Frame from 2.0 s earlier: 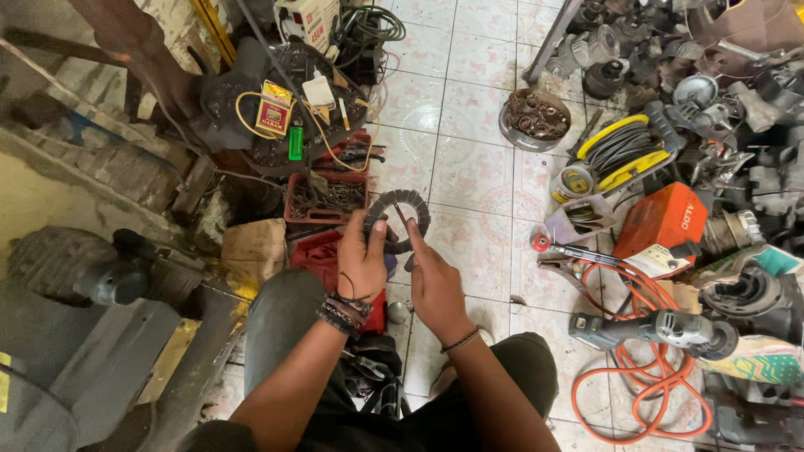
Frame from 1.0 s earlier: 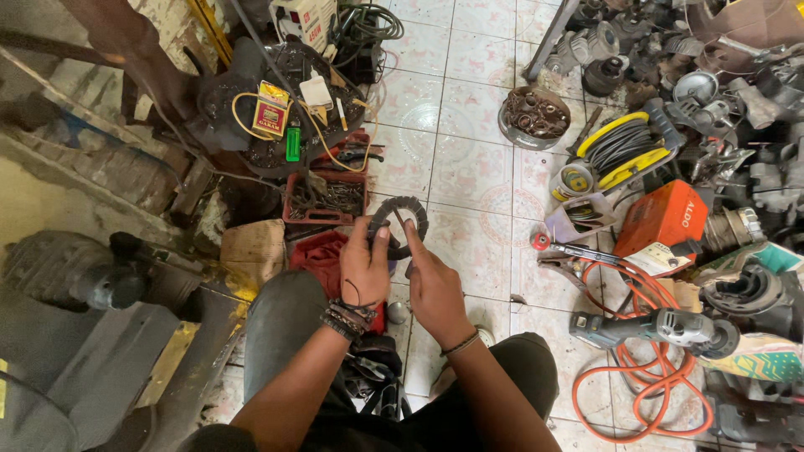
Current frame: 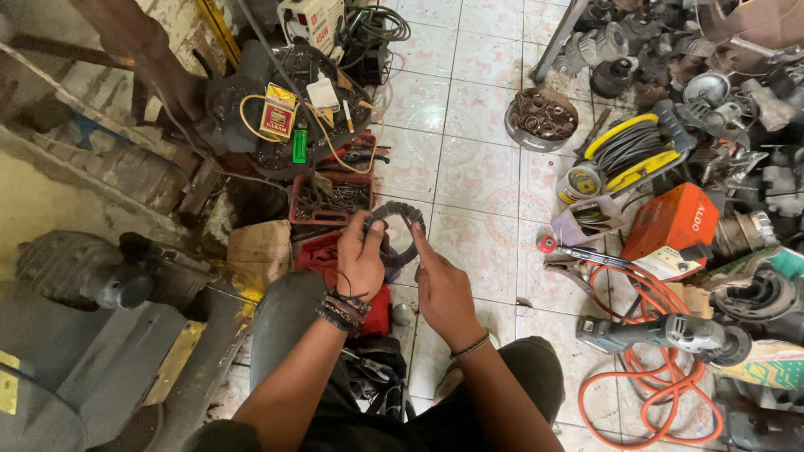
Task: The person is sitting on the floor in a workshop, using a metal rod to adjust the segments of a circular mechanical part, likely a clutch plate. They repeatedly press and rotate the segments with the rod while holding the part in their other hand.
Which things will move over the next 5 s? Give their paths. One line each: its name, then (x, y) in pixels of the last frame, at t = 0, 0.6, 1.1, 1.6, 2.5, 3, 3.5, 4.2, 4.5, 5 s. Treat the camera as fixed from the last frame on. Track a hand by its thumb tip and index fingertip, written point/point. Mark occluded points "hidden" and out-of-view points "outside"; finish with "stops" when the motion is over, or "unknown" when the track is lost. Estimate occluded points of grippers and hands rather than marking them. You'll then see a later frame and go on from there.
left hand: (372, 222)/(384, 228) (385, 230)/(393, 233) (359, 212)/(373, 218) (377, 222)/(385, 222) (382, 227)/(390, 220) (386, 230)/(394, 224) (387, 230)/(394, 225) (366, 221)/(374, 216) (371, 223)/(380, 219) (373, 221)/(380, 219)

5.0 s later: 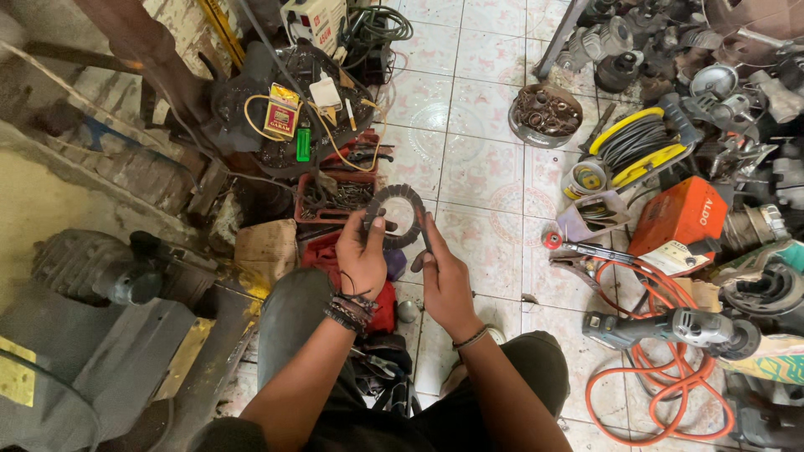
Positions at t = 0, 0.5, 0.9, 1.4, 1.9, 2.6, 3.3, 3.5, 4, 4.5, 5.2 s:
thin metal hacksaw blade: (425, 236) (423, 237) (420, 233) (416, 231) (416, 233) (419, 235) (411, 235) (409, 235) (409, 234) (408, 235) (422, 234)
left hand: (376, 217)/(382, 215) (376, 222)/(380, 220) (377, 225)/(357, 211) (384, 230)/(387, 226) (396, 235)/(395, 233) (361, 224)/(376, 228) (380, 224)/(388, 215) (384, 222)/(393, 213) (386, 223)/(392, 214) (387, 227)/(394, 219) (373, 225)/(384, 221)
right hand: (432, 256)/(432, 216) (429, 255)/(430, 216) (426, 258)/(425, 221) (427, 264)/(422, 224) (427, 263)/(421, 224) (424, 260)/(423, 223) (422, 265)/(418, 229) (422, 266)/(409, 229) (422, 267)/(408, 228) (419, 268)/(404, 229) (432, 263)/(426, 225)

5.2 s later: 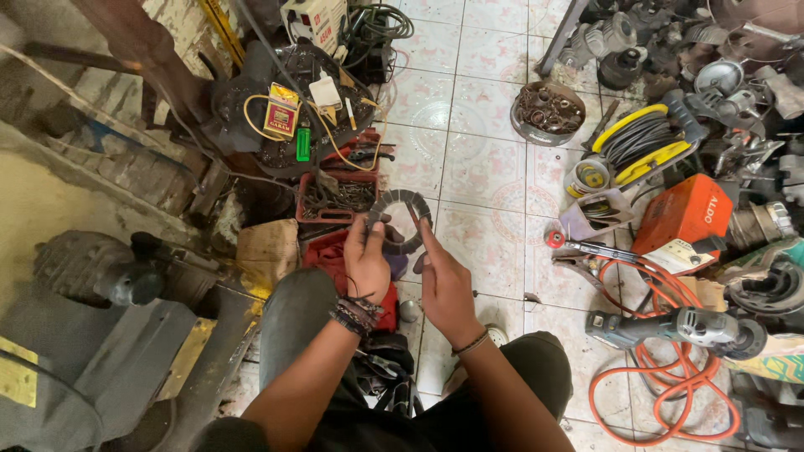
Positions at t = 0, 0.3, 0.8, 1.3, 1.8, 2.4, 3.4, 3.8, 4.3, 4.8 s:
dark segmented clutch plate ring: (398, 221) (393, 231) (386, 234) (390, 237) (398, 239) (407, 238) (367, 287) (349, 290) (350, 287) (365, 284)
thin metal hacksaw blade: (422, 234) (409, 236) (403, 236) (409, 238) (437, 237) (447, 263) (401, 290) (389, 310) (380, 294) (391, 287)
left hand: (373, 224)/(385, 220) (366, 225)/(378, 224) (364, 226)/(377, 228) (369, 228)/(381, 233) (370, 227)/(379, 228) (383, 229)/(392, 222) (359, 265)/(361, 266) (344, 269)/(341, 268) (345, 266)/(342, 270) (358, 263)/(356, 270)
right hand: (433, 263)/(427, 225) (427, 267)/(411, 229) (422, 269)/(403, 232) (425, 268)/(408, 229) (436, 252)/(439, 216) (441, 244)/(433, 225) (405, 301)/(398, 266) (385, 325)/(392, 293) (390, 316)/(375, 288) (407, 311)/(389, 283)

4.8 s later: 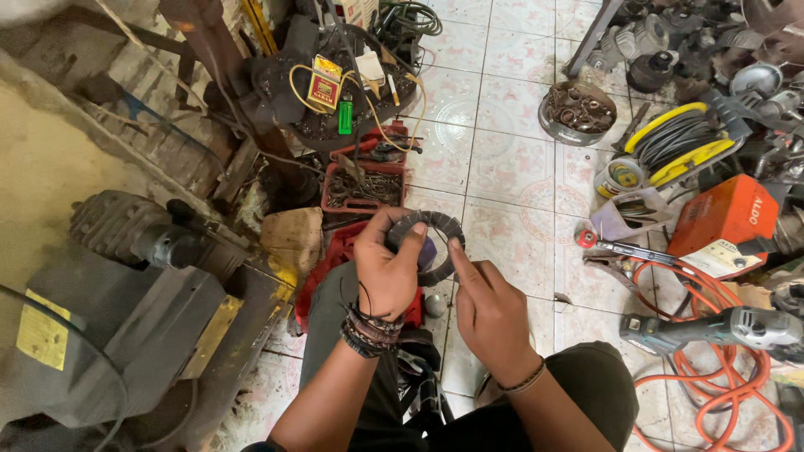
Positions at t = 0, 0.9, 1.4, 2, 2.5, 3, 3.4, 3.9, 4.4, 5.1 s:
left hand: (420, 223)/(416, 232) (421, 226)/(418, 230) (427, 230)/(422, 235) (427, 228)/(424, 231) (425, 225)/(422, 233) (415, 218)/(415, 224) (406, 225)/(409, 221) (413, 220)/(411, 216) (412, 221)/(411, 221) (425, 237)/(423, 234)

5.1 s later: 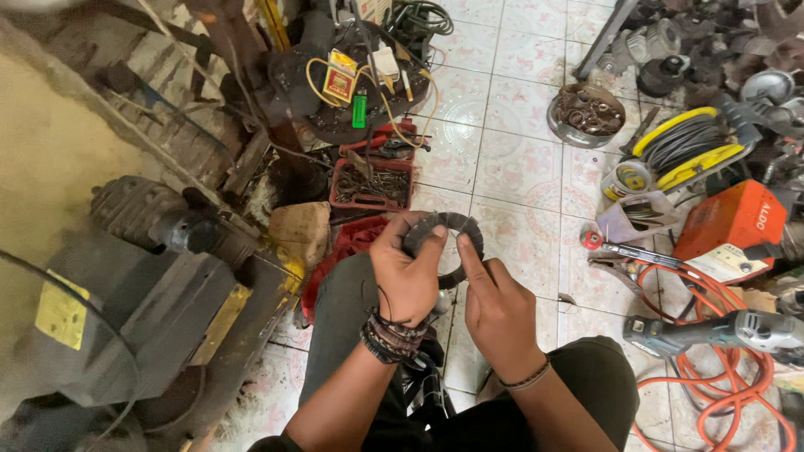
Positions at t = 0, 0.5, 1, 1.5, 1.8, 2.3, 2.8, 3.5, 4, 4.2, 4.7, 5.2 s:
dark segmented clutch plate ring: (442, 249) (430, 243) (443, 247) (444, 250) (420, 254) (417, 251) (418, 254) (423, 259) (422, 259) (425, 259) stops
thin metal hacksaw blade: (465, 249) (473, 243) (489, 277) (494, 273) (464, 256) (454, 261) stops
left hand: (437, 227)/(435, 225) (422, 226)/(424, 211) (421, 234)/(425, 220) (416, 244)/(422, 242) (396, 238)/(403, 242) (401, 236)/(405, 241) (401, 238)/(409, 241) (406, 241)/(415, 249) (409, 243)/(416, 249) (413, 241)/(421, 249) (422, 244)/(429, 252) (422, 246)/(425, 254)
right hand: (483, 278)/(463, 242) (486, 270)/(473, 236) (472, 258)/(458, 257) (478, 248)/(467, 258) (474, 260)/(453, 248) (459, 274)/(445, 244) (458, 276)/(448, 251) (458, 278)/(451, 251) (456, 279)/(451, 253) (457, 279)/(450, 253) (460, 279)/(447, 257) (466, 272)/(444, 254)

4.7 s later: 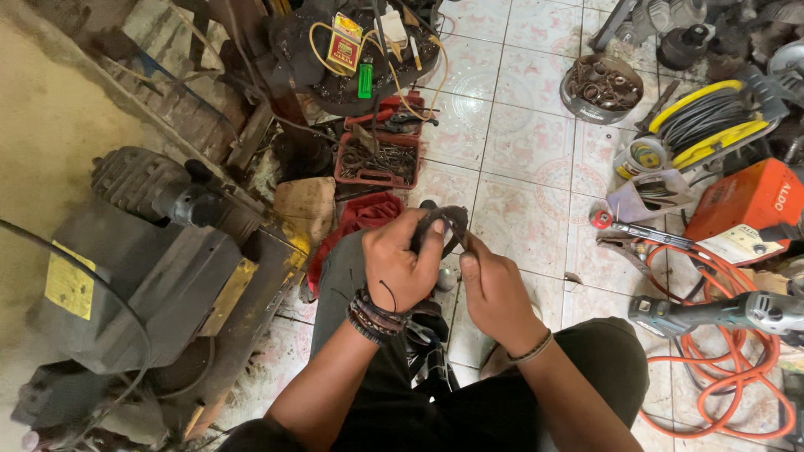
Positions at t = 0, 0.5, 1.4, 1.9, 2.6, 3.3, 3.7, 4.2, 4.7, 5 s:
dark segmented clutch plate ring: (440, 235) (437, 236) (421, 236) (421, 237) (429, 244) (428, 247) (410, 238) (418, 241) stops
thin metal hacksaw blade: (465, 244) (464, 242) (443, 237) (441, 239) (444, 241) (443, 242) (462, 237) (438, 241) stops
left hand: (430, 217)/(438, 226) (431, 220)/(434, 229) (409, 216)/(412, 214) (409, 216)/(414, 212) (418, 223)/(420, 219) (418, 228)/(424, 229) (391, 218)/(407, 221) (399, 219)/(409, 216) stops
right hand: (469, 254)/(456, 232) (475, 247)/(453, 229) (468, 270)/(440, 229) (466, 271)/(436, 231) (466, 272)/(439, 231) (460, 274)/(439, 235) (479, 269)/(466, 227) (462, 273)/(434, 233) stops

